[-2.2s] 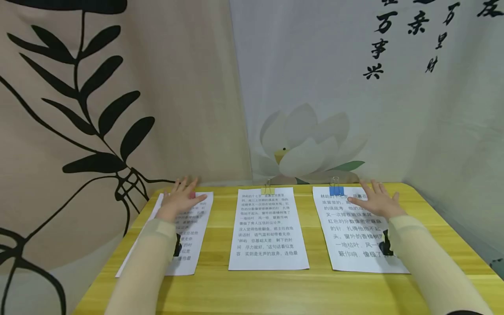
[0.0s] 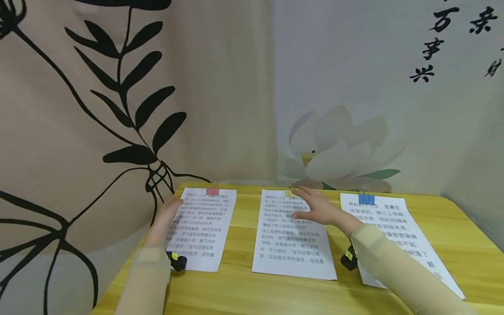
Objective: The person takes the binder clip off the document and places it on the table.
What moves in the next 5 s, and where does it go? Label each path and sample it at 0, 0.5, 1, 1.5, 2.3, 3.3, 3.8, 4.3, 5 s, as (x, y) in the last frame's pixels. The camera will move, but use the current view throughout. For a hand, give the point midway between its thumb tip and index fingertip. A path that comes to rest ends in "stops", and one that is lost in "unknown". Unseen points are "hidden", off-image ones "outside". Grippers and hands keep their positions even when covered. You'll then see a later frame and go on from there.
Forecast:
pink binder clip: (213, 191) (213, 191) (213, 191) (213, 191) (213, 191) (220, 201) stops
white document with small print: (198, 228) (198, 228) (205, 228) (210, 231) (206, 241) stops
right hand: (288, 203) (250, 219) (229, 235) (226, 246) (218, 250) (219, 192) (218, 187) (217, 193) (214, 193)

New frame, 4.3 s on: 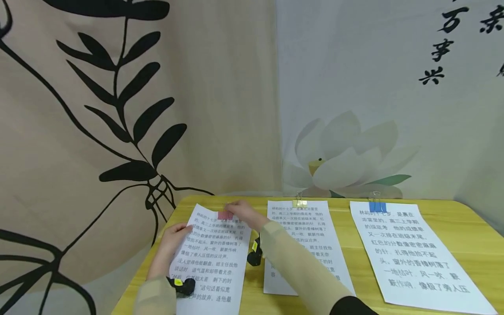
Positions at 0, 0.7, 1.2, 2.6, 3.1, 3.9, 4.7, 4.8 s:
pink binder clip: (225, 215) (224, 215) (223, 214) (225, 212) (230, 203) (241, 206) (247, 216) (248, 218)
right hand: (221, 205) (218, 205) (216, 214) (220, 205) (227, 195) (237, 196) (241, 206) (241, 209)

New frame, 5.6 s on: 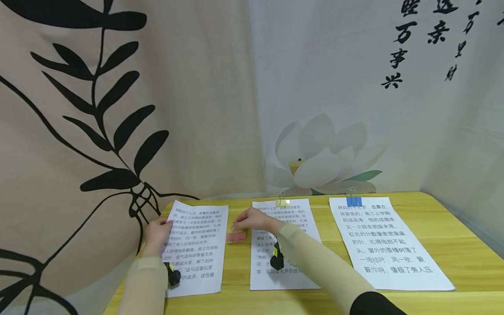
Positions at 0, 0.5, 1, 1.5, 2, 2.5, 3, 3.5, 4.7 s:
left hand: (166, 222) (168, 222) (166, 222) (166, 220) (167, 221) (166, 221) (164, 220) (160, 211) (254, 196)
right hand: (229, 226) (229, 227) (230, 226) (231, 225) (232, 229) (232, 230) (248, 224) (270, 214) (288, 199)

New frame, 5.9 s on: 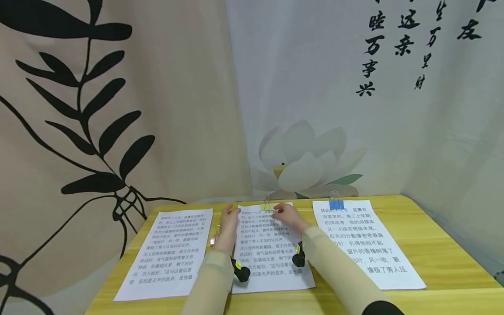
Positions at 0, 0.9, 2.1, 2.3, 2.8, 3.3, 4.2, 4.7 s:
left hand: (232, 207) (240, 216) stops
right hand: (268, 211) (269, 209) (265, 198) (266, 200) (265, 203) (265, 202) (265, 199) (267, 192)

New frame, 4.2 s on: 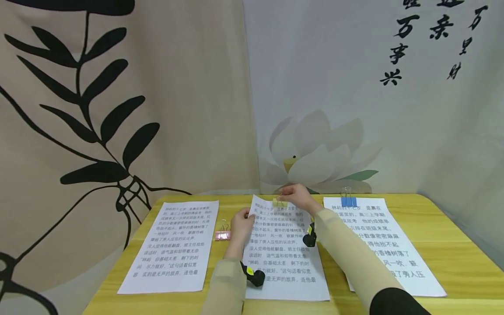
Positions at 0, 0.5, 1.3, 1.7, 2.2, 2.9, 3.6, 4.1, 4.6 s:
yellow binder clip: (280, 204) (282, 194) (299, 199) (312, 210) (316, 215) (318, 219) (316, 222) (313, 225) (311, 224)
left hand: (250, 212) (250, 212) (249, 211) (249, 211) (250, 210) (246, 212) (259, 210) (265, 237) (263, 235)
right hand: (275, 194) (277, 186) (295, 189) (308, 199) (311, 203) (312, 207) (308, 209) (305, 213) (305, 213)

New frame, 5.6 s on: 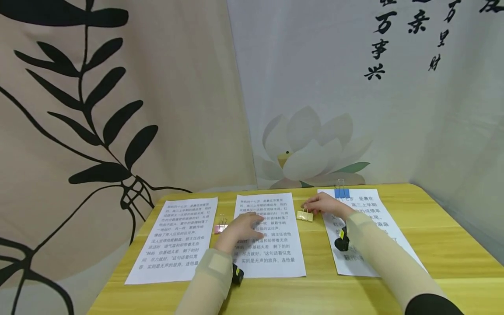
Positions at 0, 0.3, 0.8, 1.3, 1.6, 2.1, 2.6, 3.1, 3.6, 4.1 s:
left hand: (259, 226) (259, 226) (259, 226) (269, 208) (306, 197) (341, 205) (330, 200) (326, 195) (318, 196) (327, 204)
right hand: (298, 206) (298, 208) (299, 207) (325, 198) (339, 197) (343, 200) stops

